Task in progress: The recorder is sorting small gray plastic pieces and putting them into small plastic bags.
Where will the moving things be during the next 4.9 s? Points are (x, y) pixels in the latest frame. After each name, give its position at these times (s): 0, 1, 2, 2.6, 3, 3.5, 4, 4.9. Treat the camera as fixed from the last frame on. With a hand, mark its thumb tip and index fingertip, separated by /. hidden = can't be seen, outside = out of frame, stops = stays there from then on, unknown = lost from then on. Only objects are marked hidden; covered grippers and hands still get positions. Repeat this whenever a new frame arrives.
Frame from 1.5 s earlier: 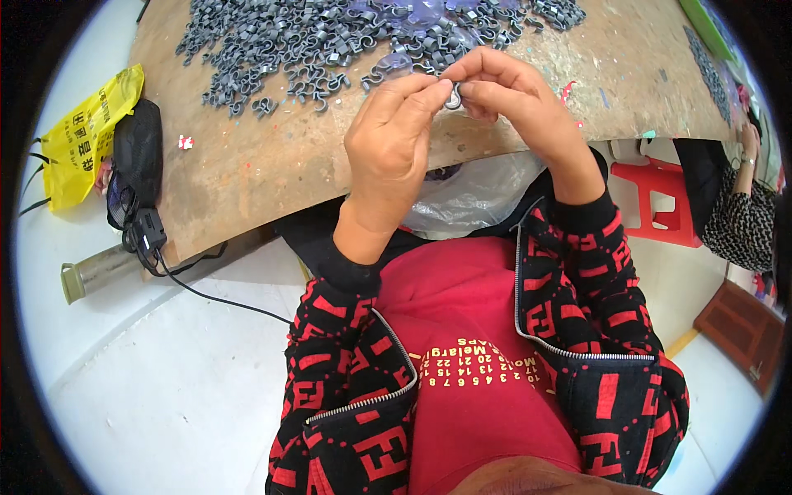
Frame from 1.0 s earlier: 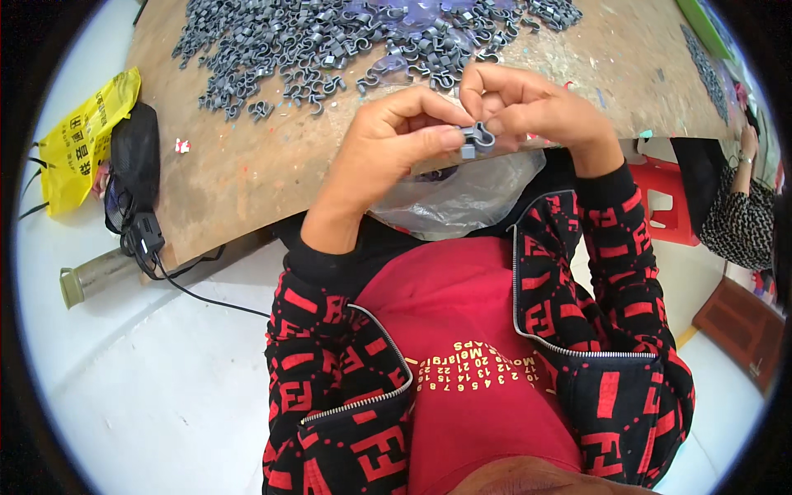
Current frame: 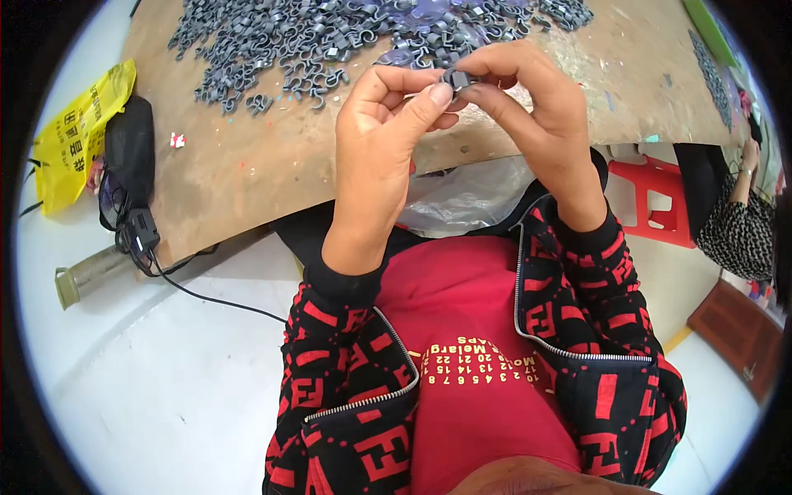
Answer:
gray plastic clip: (448, 84) (447, 93) (452, 80) (452, 88) (463, 107) (458, 96) (455, 87) (448, 73)
gray plastic clip: (462, 79) (460, 93) (466, 84) (467, 94) (472, 104) (469, 94) (467, 84) (463, 79)
left hand: (441, 88)/(432, 77) (426, 80)/(432, 72) (461, 101)/(448, 64) (445, 104)/(443, 90) (449, 116)/(448, 103) (442, 93)/(449, 100) (433, 83)/(450, 94) (446, 86)/(443, 77)
right hand: (472, 88)/(466, 61) (484, 91)/(460, 67) (486, 80)/(468, 72) (490, 74)/(460, 48) (481, 100)/(469, 89) (483, 94)/(452, 76) (476, 93)/(454, 69) (471, 98)/(468, 63)

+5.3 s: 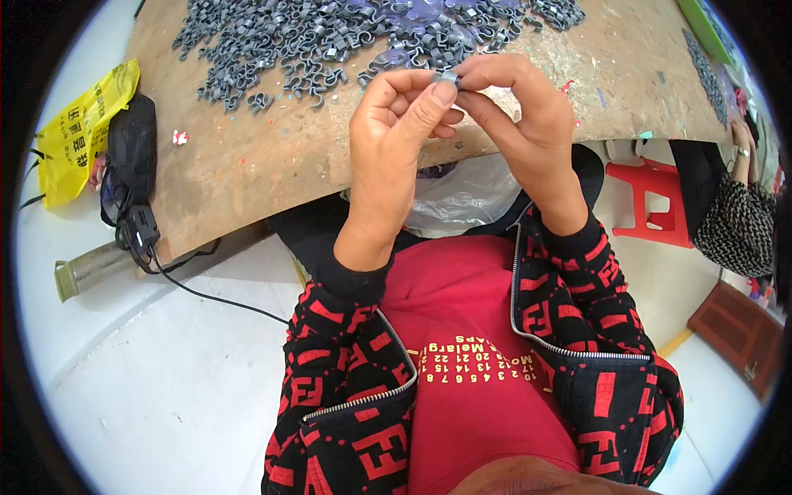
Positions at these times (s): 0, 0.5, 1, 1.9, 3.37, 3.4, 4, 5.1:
gray plastic clip: (444, 78) (448, 85) (441, 77) (443, 81) (463, 106) (462, 108) (443, 93) (405, 101)
gray plastic clip: (457, 82) (462, 79) (454, 80) (458, 82) (459, 86) (457, 89) (450, 53) hidden
left hand: (443, 90)/(440, 80) (453, 101)/(445, 74) (425, 91)/(428, 77) (437, 103)/(432, 65) (448, 114)/(442, 95) (446, 115)/(442, 96) (424, 97)/(423, 86) (416, 107)/(405, 103)
right hand: (468, 95)/(469, 79) (470, 96)/(464, 60) (466, 93)/(455, 62) (451, 98)/(457, 56) (478, 89)/(460, 71) (478, 90)/(461, 75) (468, 48)/(457, 39) (465, 80)/(454, 64)

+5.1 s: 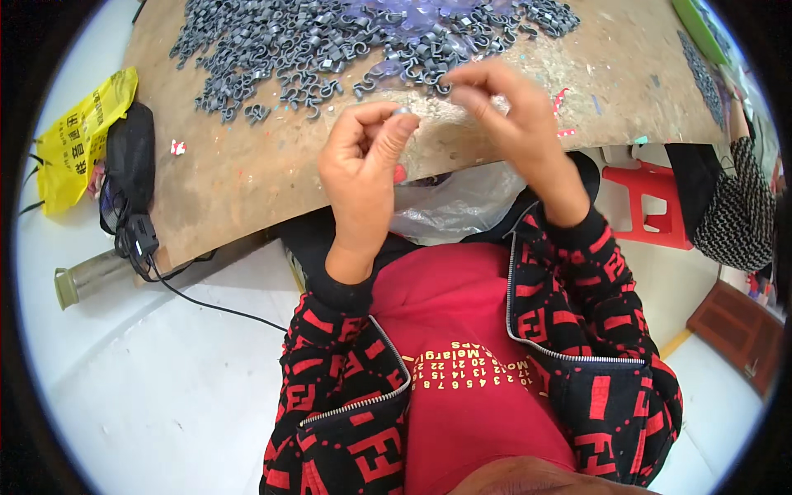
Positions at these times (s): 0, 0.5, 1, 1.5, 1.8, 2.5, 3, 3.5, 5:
gray plastic clip: (402, 114) (409, 129) (416, 113) (468, 133) (511, 114) (466, 116) (461, 119) (463, 89) (465, 119)
translucent purple suction cup: hidden (478, 41) (450, 110) (450, 129) (435, 120) (433, 109) (437, 109) (445, 104) (445, 134)
left hand: (413, 120)/(402, 115) (392, 114)/(398, 118) (398, 112)/(404, 104) (452, 136)/(447, 122) (443, 132)/(433, 111) (433, 108)/(419, 99) (426, 105)/(435, 92) (424, 109)/(433, 103) (439, 131)/(441, 116)
right hand: (462, 92)/(450, 75) (492, 54)/(479, 35) (468, 107)/(462, 93) (472, 138)/(459, 115) (517, 122)/(507, 109) (481, 109)/(467, 95) (474, 113)/(463, 94) (472, 101)/(464, 72) (475, 131)/(466, 99)

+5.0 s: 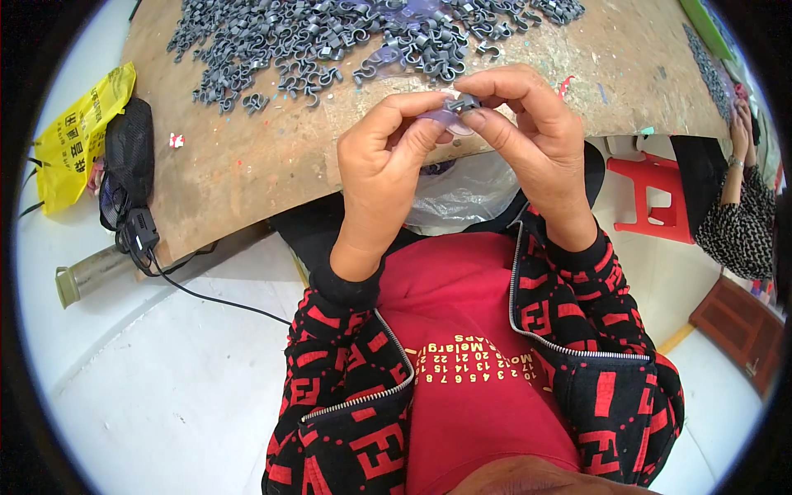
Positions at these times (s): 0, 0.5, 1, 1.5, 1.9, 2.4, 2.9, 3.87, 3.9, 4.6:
gray plastic clip: (464, 104) (471, 98) (465, 101) (466, 99) (463, 99) (471, 107) (465, 122) (472, 122) (472, 122) (463, 109)
left hand: (438, 117)/(440, 101) (436, 114)/(444, 107) (442, 116)/(448, 109) (448, 128)/(453, 123) (442, 127)/(444, 119) (442, 122)/(448, 113) (442, 130)/(446, 126) (440, 133)/(441, 127) (443, 135)/(444, 130) (434, 111)/(440, 101)
right hand: (476, 116)/(465, 84) (479, 114)/(471, 80) (477, 113)/(467, 81) (473, 118)/(463, 80) (469, 113)/(456, 79) (483, 114)/(469, 83) (474, 130)/(467, 105) (476, 137)/(469, 109) (477, 139)/(470, 111) (467, 132)/(457, 96)

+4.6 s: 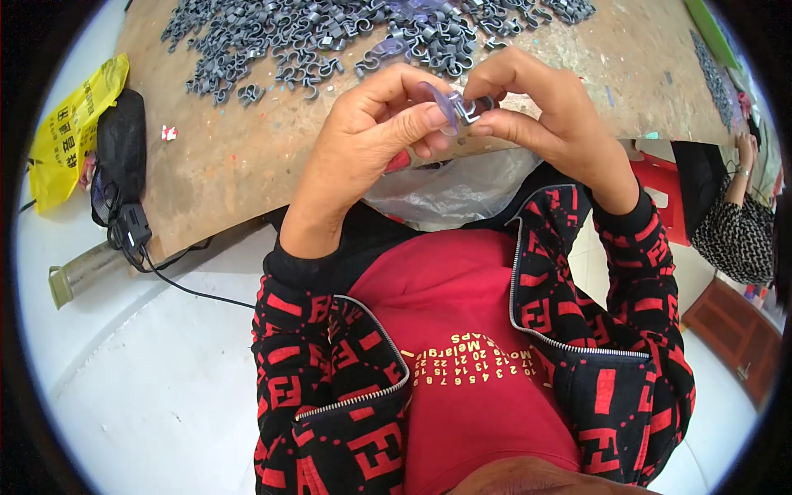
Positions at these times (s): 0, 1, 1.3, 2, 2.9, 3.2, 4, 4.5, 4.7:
gray plastic clip: (474, 108) (453, 117) (451, 118) (450, 125) (461, 123) (464, 122) hidden hidden hidden
translucent purple suction cup: (442, 108) (437, 114) (436, 116) (444, 126) (443, 122) (443, 121) hidden hidden hidden
translucent purple suction cup: hidden hidden hidden hidden hidden hidden hidden (410, 38) (428, 114)
left hand: (444, 108)/(449, 98) (433, 124)/(420, 109) (435, 133)/(426, 127) (438, 138)/(434, 128) (434, 126)/(439, 116) (440, 150)/(434, 127) (450, 215)/(454, 197) (416, 147)/(430, 128) (406, 110)/(421, 99)
right hand: (477, 132)/(468, 94) (459, 123)/(457, 104) (455, 129)/(455, 110) (463, 126)/(459, 113) (454, 114)/(449, 99) (468, 133)/(469, 117) (468, 25)/(464, 15) (420, 49)/(410, 37) (441, 114)/(433, 100)

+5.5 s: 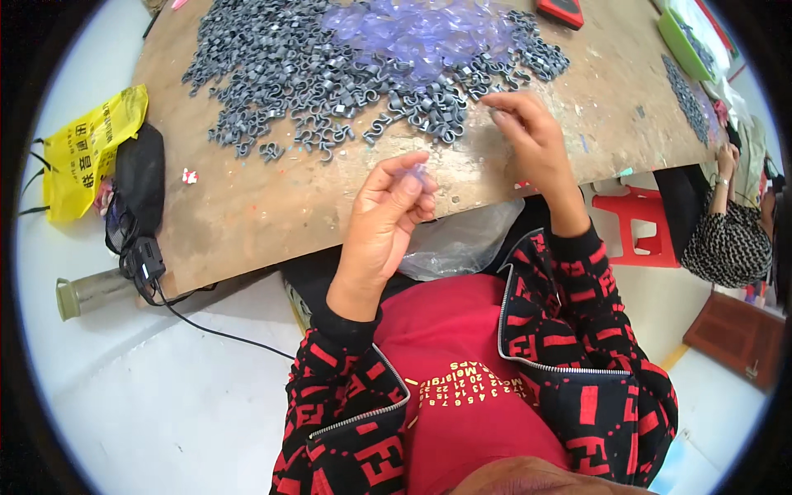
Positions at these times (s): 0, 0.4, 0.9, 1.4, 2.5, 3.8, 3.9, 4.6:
translucent purple suction cup: (417, 176) (434, 176) (429, 182) (433, 181) (429, 177) (436, 186) (437, 184) (442, 189)
gray plastic clip: (493, 113) (462, 165) (451, 178) (467, 166) (460, 158) hidden hidden (457, 175)
left hand: (412, 180)/(418, 155) (433, 178)/(434, 152) (435, 187)/(435, 162) (430, 184)/(434, 165) (425, 177)/(434, 168) (432, 187)/(431, 172) (432, 188)/(432, 172) (436, 189)/(438, 178)
right hand: (494, 119)/(488, 105) (474, 173)/(463, 152) (463, 182)/(450, 162) (475, 179)/(468, 148) (467, 171)/(464, 144) (466, 190)/(451, 174) (468, 189)/(451, 172) (466, 185)/(462, 160)

